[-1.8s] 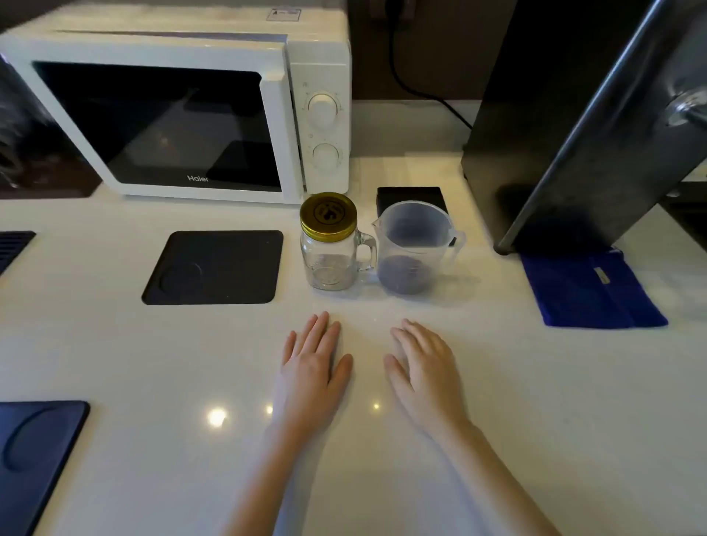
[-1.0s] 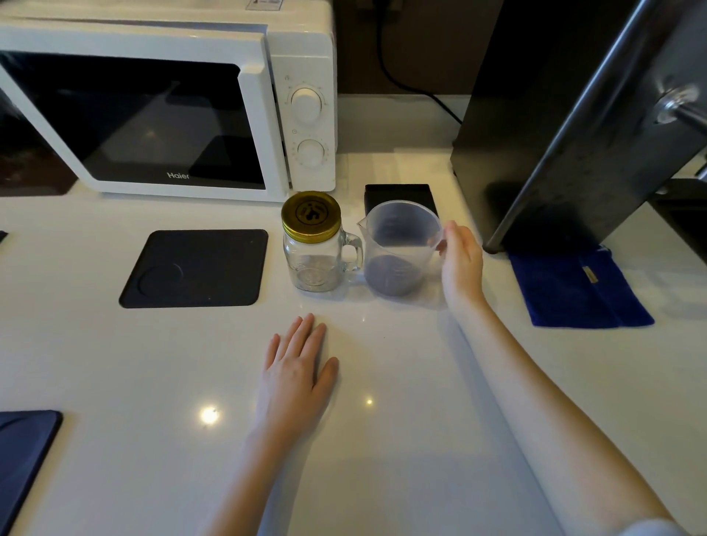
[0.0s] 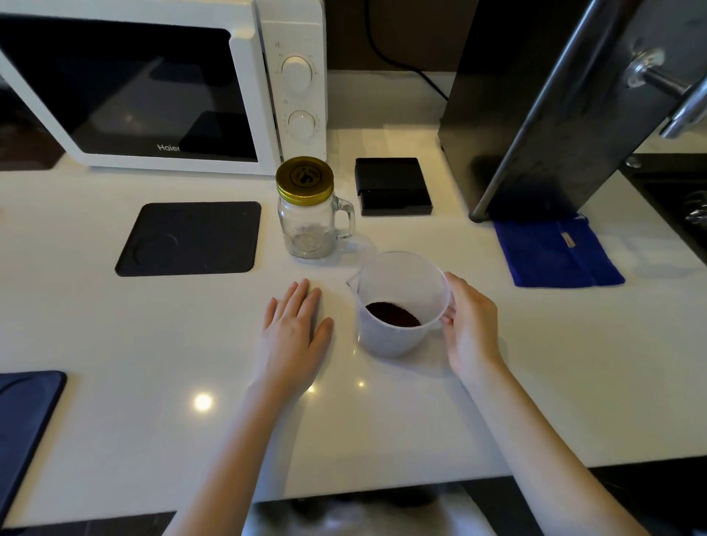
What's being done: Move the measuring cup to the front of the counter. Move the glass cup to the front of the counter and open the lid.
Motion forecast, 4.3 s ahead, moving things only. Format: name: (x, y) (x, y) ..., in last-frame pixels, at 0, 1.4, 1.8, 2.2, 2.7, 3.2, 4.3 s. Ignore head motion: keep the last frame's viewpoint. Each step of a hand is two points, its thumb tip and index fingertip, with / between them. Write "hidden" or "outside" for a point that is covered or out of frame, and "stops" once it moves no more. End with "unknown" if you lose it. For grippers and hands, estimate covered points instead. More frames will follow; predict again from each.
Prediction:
glass jar mug with handle: (308, 223) (309, 224) (309, 228) (283, 246) (269, 310) (284, 324) (286, 308)
gold metal jar lid: (305, 179) (305, 179) (303, 179) (269, 192) (255, 261) (271, 281) (265, 231)
left hand: (326, 313)/(316, 283) (314, 247)/(279, 211) (309, 242)/(291, 214) (285, 267)/(264, 226) (274, 330)/(238, 282) (282, 345)/(249, 303) (296, 357)/(250, 307)
right hand: (436, 283)/(439, 292) (344, 217)/(339, 201) (343, 217)/(337, 208) (326, 240)/(317, 225) (309, 294)/(308, 285) (320, 306)/(319, 296) (259, 265)/(247, 207)

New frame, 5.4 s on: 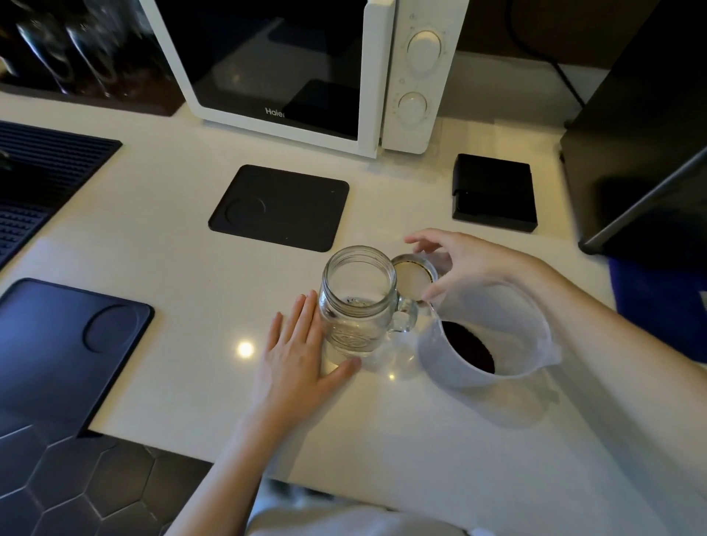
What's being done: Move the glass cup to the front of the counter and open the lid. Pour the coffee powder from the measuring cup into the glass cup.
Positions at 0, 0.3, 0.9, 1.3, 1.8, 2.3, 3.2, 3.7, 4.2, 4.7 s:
translucent plastic measuring cup: (483, 334) (483, 334) (483, 334) (483, 334) (483, 334) (483, 334) (478, 333) (498, 287) (492, 250) (500, 211)
glass jar mug with handle: (359, 303) (359, 303) (360, 303) (364, 297) (367, 297) (381, 298) (378, 296) (380, 297) (390, 291) (407, 291)
left hand: (358, 353)/(330, 291) (358, 350)/(328, 289) (398, 344)/(321, 278) (373, 333)/(322, 284) (337, 322)/(333, 316) (339, 305)/(344, 295) (325, 305)/(349, 311) (327, 281)/(345, 293) (352, 271)/(343, 308) (379, 259)/(346, 294)
right hand: (420, 298)/(402, 245) (400, 228)/(392, 237) (341, 218)/(320, 262) (374, 210)/(351, 262) (398, 197)/(365, 236) (416, 203)/(391, 263) (548, 335)/(530, 366) (563, 277)/(552, 283) (557, 229)/(556, 246) (542, 139)/(555, 188)

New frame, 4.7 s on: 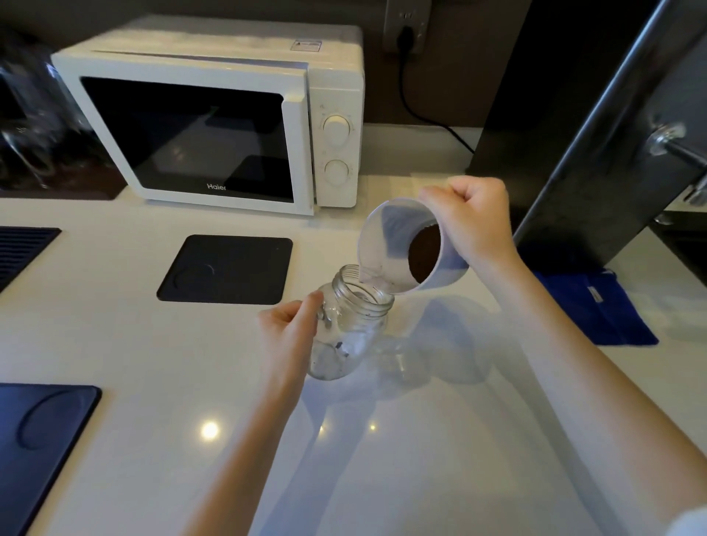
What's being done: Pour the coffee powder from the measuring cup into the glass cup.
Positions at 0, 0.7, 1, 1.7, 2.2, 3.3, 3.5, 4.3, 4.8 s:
translucent plastic measuring cup: (411, 245) (384, 244) (383, 244) (384, 240) (383, 239) (386, 228) (387, 228) (398, 216) (399, 211)
glass jar mug with handle: (348, 324) (354, 318) (358, 317) (363, 314) (365, 313) (369, 308) (370, 309) (375, 306) (378, 304)
left hand: (318, 300)/(293, 336) (326, 298)/(308, 334) (330, 298)/(311, 331) (333, 293)/(319, 330) (334, 291)/(318, 330) (337, 287)/(324, 326) (337, 286)/(326, 327) (344, 283)/(325, 321) (347, 281)/(328, 322)
right hand: (425, 189)/(442, 223) (398, 189)/(425, 215) (388, 195)/(410, 216) (389, 189)/(409, 210) (388, 188)/(410, 213) (382, 181)/(407, 204) (384, 180)/(408, 205) (381, 175)/(406, 208) (377, 176)/(399, 206)

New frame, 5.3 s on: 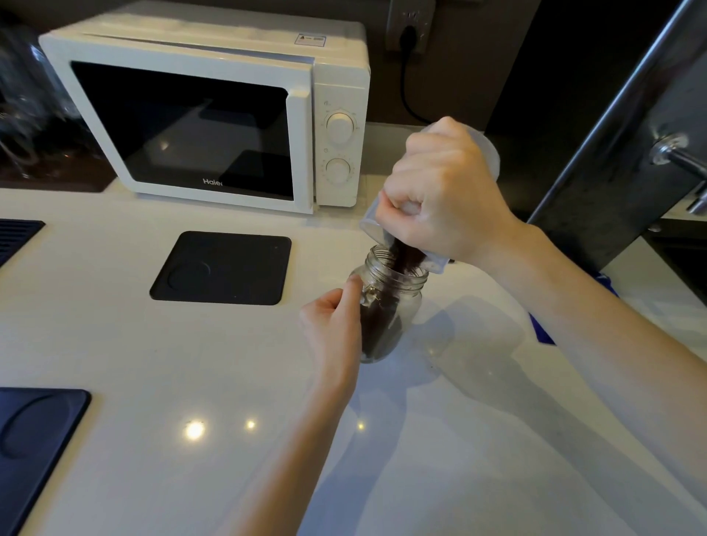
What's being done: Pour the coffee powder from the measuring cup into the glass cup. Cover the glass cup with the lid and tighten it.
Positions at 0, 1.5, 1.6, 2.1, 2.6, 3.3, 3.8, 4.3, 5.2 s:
translucent plastic measuring cup: (418, 210) (429, 192) (430, 193) (426, 194) (423, 231) (443, 293) (440, 303) (443, 301) (437, 307)
glass jar mug with handle: (389, 305) (392, 299) (392, 299) (393, 299) (391, 307) (352, 351) (352, 356) (354, 354) (361, 357)
left hand: (355, 281)/(339, 323) (361, 271)/(344, 312) (362, 269)/(345, 311) (361, 270)/(351, 314) (359, 284)/(339, 318) (311, 319)/(299, 335) (309, 328)/(300, 341) (308, 338)/(326, 348) (348, 400)/(316, 338)
right hand: (393, 175)/(417, 207) (386, 188)/(415, 213) (388, 186)/(418, 213) (389, 188)/(423, 212) (434, 173)/(457, 207) (469, 262)/(470, 269) (468, 267)/(467, 277) (474, 260)/(465, 271) unknown

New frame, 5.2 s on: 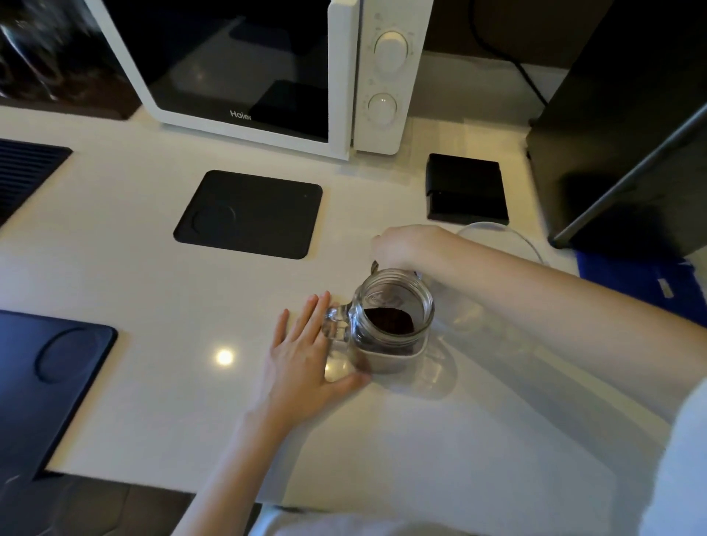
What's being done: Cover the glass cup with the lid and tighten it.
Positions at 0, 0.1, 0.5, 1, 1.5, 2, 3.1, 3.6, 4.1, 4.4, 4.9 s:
glass jar mug with handle: (390, 320) (390, 320) (390, 320) (390, 320) (390, 320) (390, 320) (383, 329) (385, 331) (386, 333) (387, 335) (388, 340)
gold metal jar lid: (392, 269) (391, 269) (371, 223) (401, 291) (396, 304) stops
left hand: (370, 370)/(342, 300) (371, 368)/(343, 299) (371, 367)/(344, 295) (371, 364)/(347, 294) (371, 365)/(346, 295) (375, 367)/(335, 262) (405, 353)/(382, 279) (403, 355)/(381, 280) (407, 357)/(377, 279) (403, 353)/(380, 282) (396, 366)/(362, 260)

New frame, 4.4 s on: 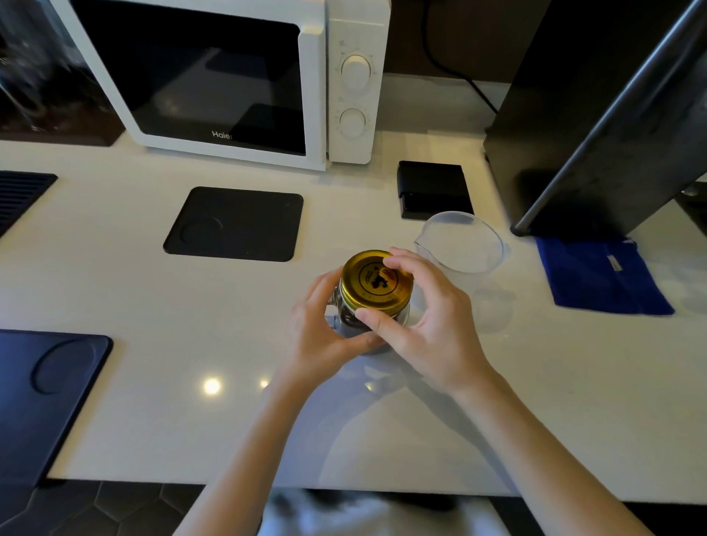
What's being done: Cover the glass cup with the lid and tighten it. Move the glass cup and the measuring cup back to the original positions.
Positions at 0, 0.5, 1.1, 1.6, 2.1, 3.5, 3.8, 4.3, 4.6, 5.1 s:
glass jar mug with handle: (372, 317) (373, 317) (372, 318) (340, 268) (356, 208) (358, 216) stops
gold metal jar lid: (377, 282) (378, 284) (377, 284) (339, 220) (361, 168) (363, 175) stops
left hand: (387, 329)/(362, 268) (381, 338)/(344, 250) (336, 284)/(341, 307) (293, 236)/(300, 264) (336, 201)/(345, 223) (400, 198)/(400, 207) (388, 239)/(396, 250) (371, 303)/(361, 267) stops
right hand: (358, 310)/(384, 262) (398, 299)/(399, 268) (406, 340)/(399, 340) (391, 318)/(389, 325) (367, 310)/(366, 288) (364, 313)/(367, 297) (365, 313)/(367, 288) (412, 318)/(405, 315) (508, 286)/(500, 275) (500, 242)/(488, 245)

